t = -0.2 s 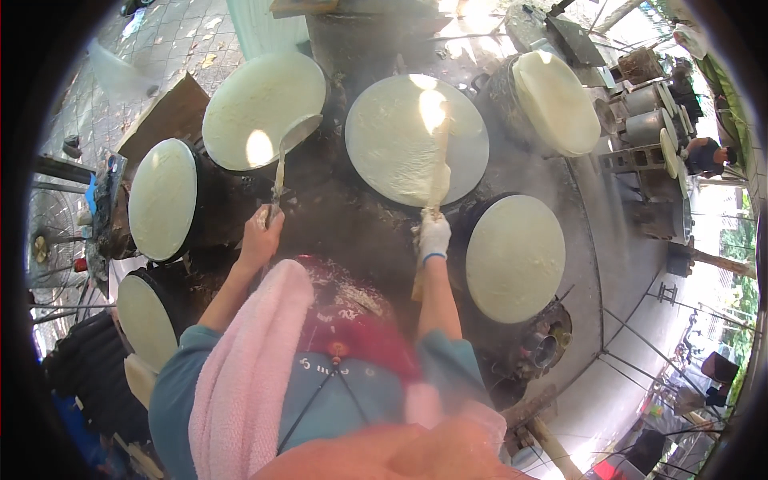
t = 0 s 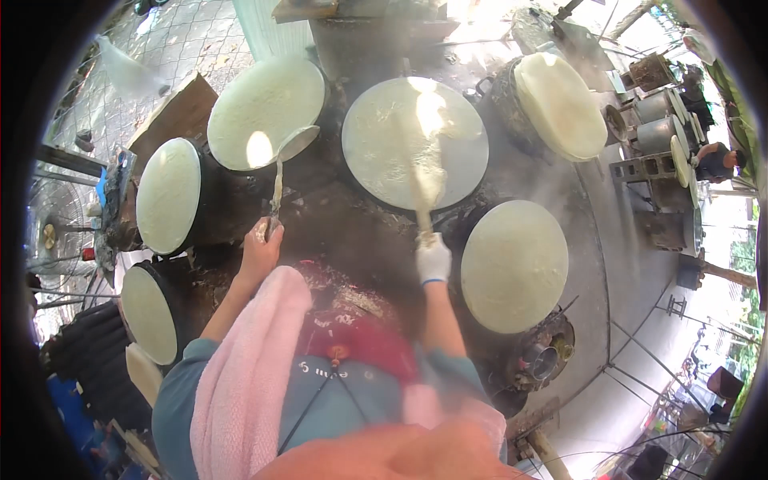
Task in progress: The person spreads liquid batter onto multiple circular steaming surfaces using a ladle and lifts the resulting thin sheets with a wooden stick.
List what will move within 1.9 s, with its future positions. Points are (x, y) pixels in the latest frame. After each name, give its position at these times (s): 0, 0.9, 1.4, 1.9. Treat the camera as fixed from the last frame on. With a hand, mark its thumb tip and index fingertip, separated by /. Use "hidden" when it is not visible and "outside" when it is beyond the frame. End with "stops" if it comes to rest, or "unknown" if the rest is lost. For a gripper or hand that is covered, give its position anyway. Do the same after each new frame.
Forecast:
metal ladle: (278, 175) (290, 188) (360, 150) (413, 145)
long flat wooden stick: (421, 198) (454, 115) (471, 200) (430, 205)
left hand: (280, 224)/(280, 226) (292, 239)/(291, 242) (362, 175)/(356, 186) (416, 156)/(412, 161)
right hand: (425, 231)/(429, 237) (466, 149)/(480, 141) (465, 223)/(466, 216) (424, 235)/(423, 231)

